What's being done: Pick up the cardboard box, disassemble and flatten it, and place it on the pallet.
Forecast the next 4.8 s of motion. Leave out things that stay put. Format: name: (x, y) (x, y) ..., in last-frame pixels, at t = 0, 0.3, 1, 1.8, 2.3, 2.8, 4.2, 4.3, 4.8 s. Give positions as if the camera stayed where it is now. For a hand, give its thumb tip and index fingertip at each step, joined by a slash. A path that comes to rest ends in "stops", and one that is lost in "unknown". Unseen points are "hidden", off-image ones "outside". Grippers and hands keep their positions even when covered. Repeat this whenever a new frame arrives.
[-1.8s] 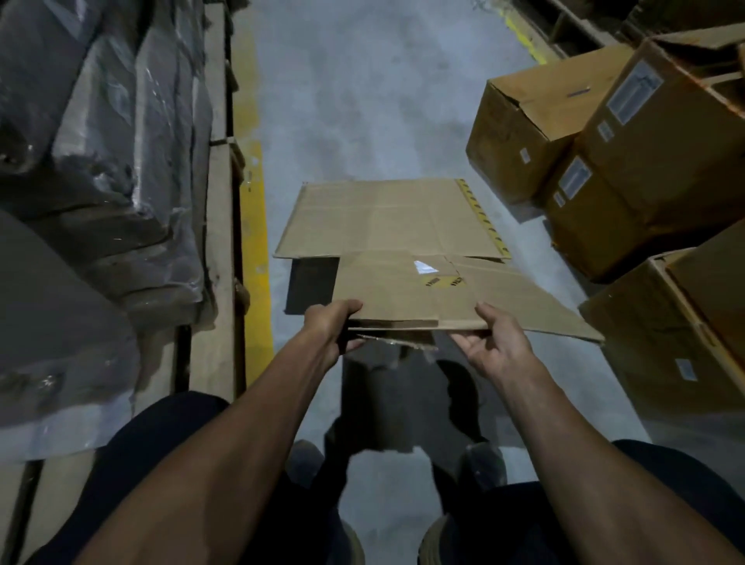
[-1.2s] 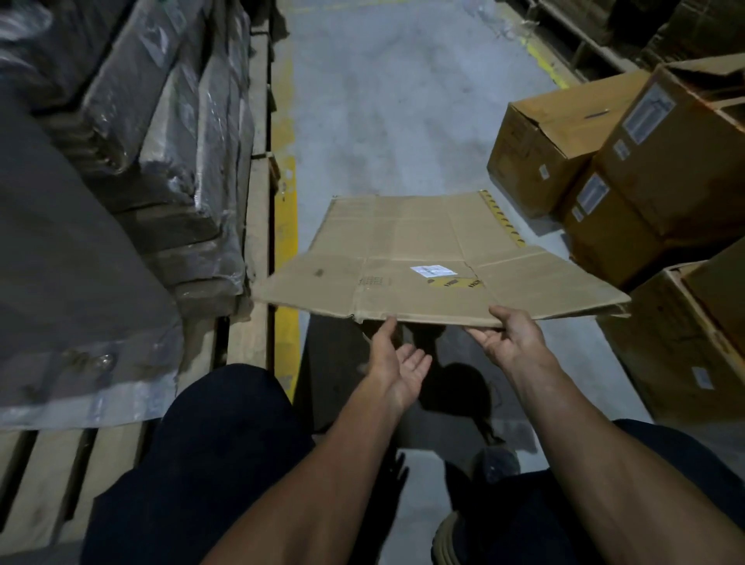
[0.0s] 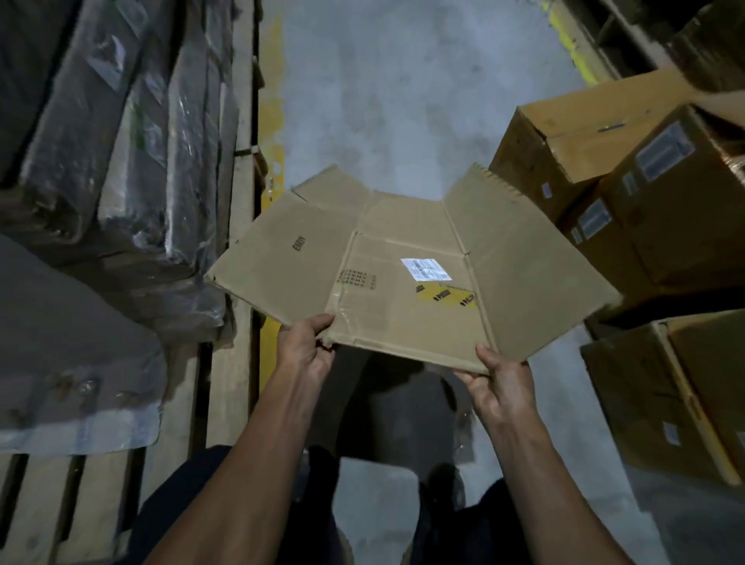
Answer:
flattened tan cardboard box with yellow tape: (407, 262) (445, 157) hidden hidden hidden hidden outside outside outside
left hand: (337, 320)/(329, 310) (310, 270)/(312, 268) unknown
right hand: (470, 349)/(480, 328) (534, 305)/(534, 280) unknown

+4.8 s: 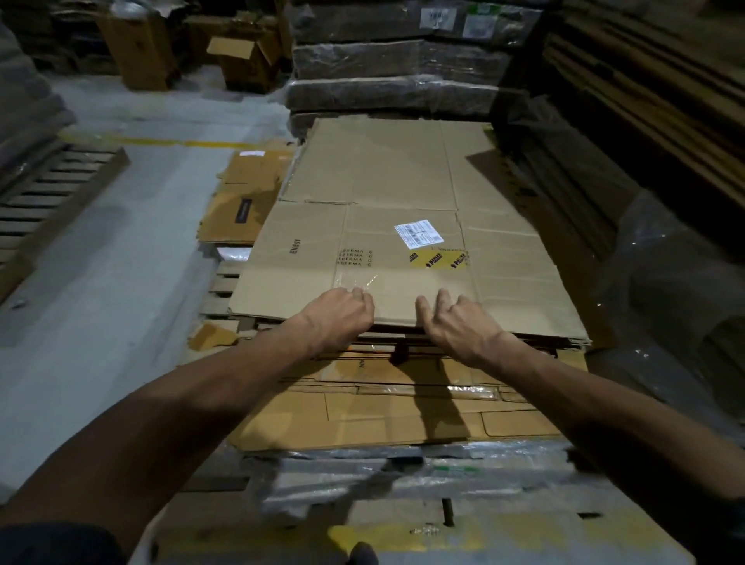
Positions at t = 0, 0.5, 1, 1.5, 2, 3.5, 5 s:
flattened tan cardboard box with yellow tape: (402, 221) (397, 225) (338, 225) (338, 225) hidden hidden hidden
left hand: (355, 311)/(370, 281) (384, 342)/(379, 324) (372, 447)/(378, 433) outside unknown
right hand: (440, 325)/(424, 297) (448, 351)/(453, 328) (436, 547)/outside outside unknown

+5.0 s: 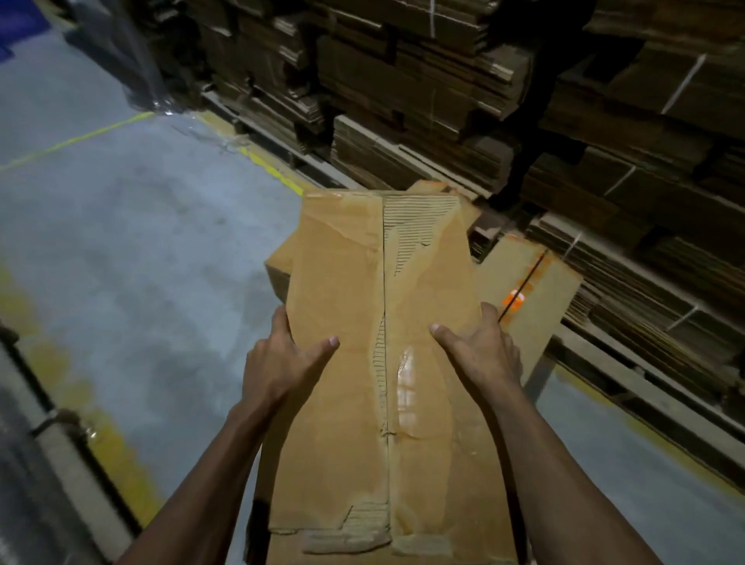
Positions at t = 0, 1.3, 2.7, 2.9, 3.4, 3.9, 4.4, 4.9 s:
brown boAt cardboard box: (384, 373) (284, 448) (299, 506) (292, 504) (247, 519) (277, 490) (280, 478) (283, 500)
left hand: (338, 334)/(296, 308) (246, 464)/(221, 462) (275, 534)/(262, 520) (265, 535)/(249, 517) (283, 527)/(247, 506) (286, 528)/(247, 521) (247, 517)/(207, 534) (222, 508)/(240, 519)
right hand: (436, 322)/(478, 305) (309, 415)/(326, 395) (347, 481)/(365, 462) (340, 477)/(353, 461) (310, 495)/(313, 490) (336, 483)/(349, 455) (342, 471)/(359, 451) (343, 472)/(361, 456)

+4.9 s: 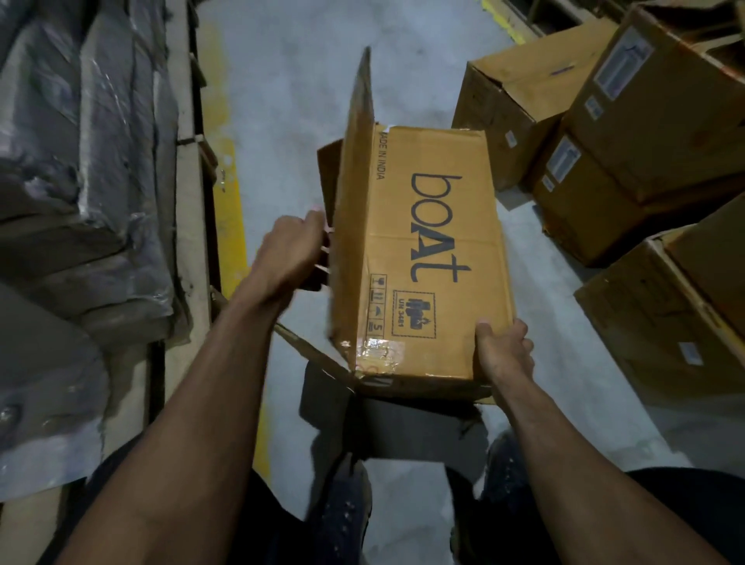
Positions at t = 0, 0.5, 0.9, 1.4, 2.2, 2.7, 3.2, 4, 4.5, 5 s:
brown boAt cardboard box: (407, 256) (423, 255) (423, 253) (372, 241) (370, 288) (376, 267) (387, 263) (379, 291) (368, 305) (373, 338)
left hand: (316, 203)/(332, 246) (415, 331)/(312, 325) (407, 325)/(366, 328) (404, 269)/(369, 268) (368, 421)/(370, 365) (374, 386)/(363, 341) (391, 313)/(367, 314) (393, 425)/(379, 404) (382, 450)/(370, 443) (402, 444)/(389, 411)
right hand: (485, 319)/(518, 321) (509, 307)/(512, 320) (478, 303)/(510, 314) (472, 293)/(442, 307) (419, 373)/(448, 375) (475, 331)/(477, 327) (470, 308)/(469, 331) (466, 320)/(465, 331) (456, 369)/(464, 365) (465, 369)/(470, 372)

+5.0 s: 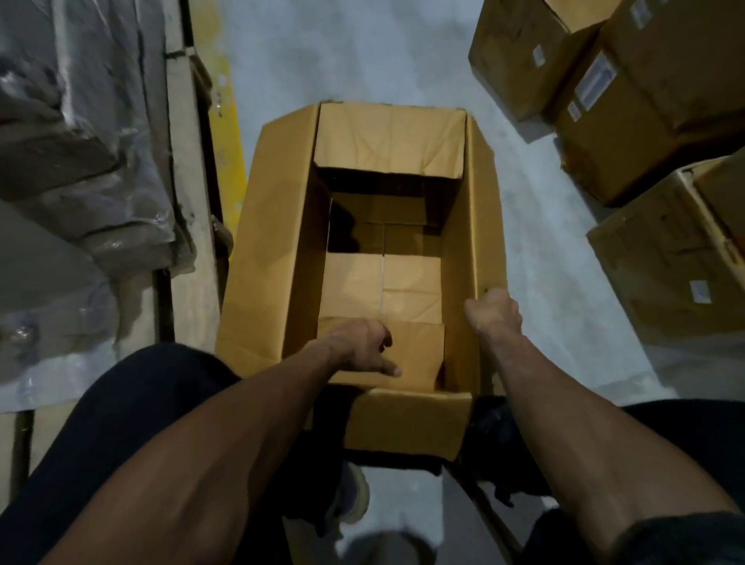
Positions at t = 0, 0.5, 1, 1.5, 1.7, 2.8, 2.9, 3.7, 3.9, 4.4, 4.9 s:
brown boAt cardboard box: (378, 268) (381, 250) (389, 207) (389, 226) (390, 227) (378, 255) (381, 257) (401, 216) (414, 222) (435, 213) (414, 221)
left hand: (404, 367)/(392, 339) (386, 154)/(384, 169) (382, 46)/(383, 80) (406, 122)/(397, 116) (406, 131)/(394, 126) (304, 277)/(286, 266) (307, 283)/(295, 276) (264, 240)/(269, 245) (263, 243)/(271, 242) (379, 237)/(372, 177) (443, 358)/(419, 355)
right hand: (470, 300)/(475, 304) (461, 210)/(468, 210) (460, 210)/(468, 206) (461, 207)/(470, 202) (462, 209)/(470, 204) (458, 289)/(473, 284) (460, 291)/(473, 285) (520, 250)/(526, 241) (550, 259)/(554, 250) (582, 253)/(584, 249) (563, 223)/(570, 217)

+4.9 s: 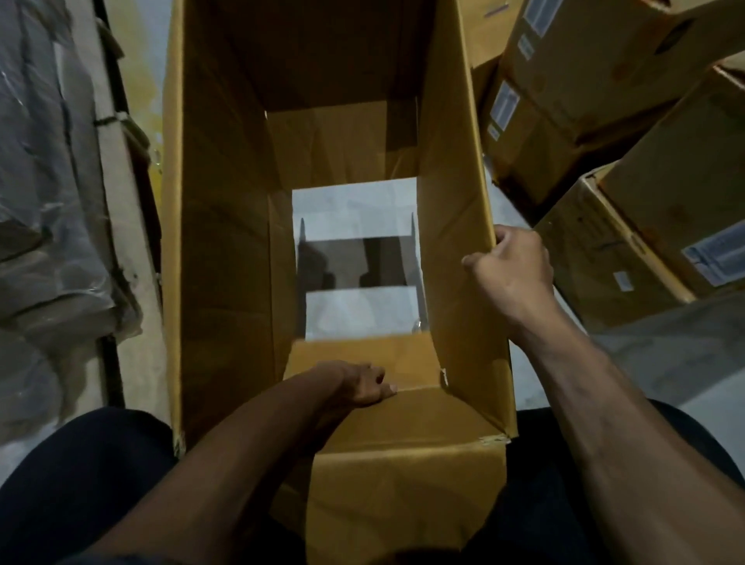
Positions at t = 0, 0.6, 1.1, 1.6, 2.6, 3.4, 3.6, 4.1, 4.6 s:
brown boAt cardboard box: (343, 256) (343, 238) (339, 240) (426, 256) (372, 210) (325, 120) (342, 170) (331, 224) (312, 221)
left hand: (396, 382)/(377, 382) (359, 334)/(349, 318) (219, 269)/(188, 250) (300, 324)/(301, 274) (345, 247)/(337, 255) (266, 76)/(263, 104) (261, 99)/(279, 129) (258, 280)/(286, 301) (263, 322)/(295, 348)
right hand: (468, 244)/(472, 239) (466, 241)/(467, 237) (473, 257)/(470, 248) (503, 233)/(507, 232) (378, 212)/(405, 177) (466, 244)/(467, 260) (457, 242)/(467, 248) (413, 259)/(411, 258) (413, 270)/(416, 258)

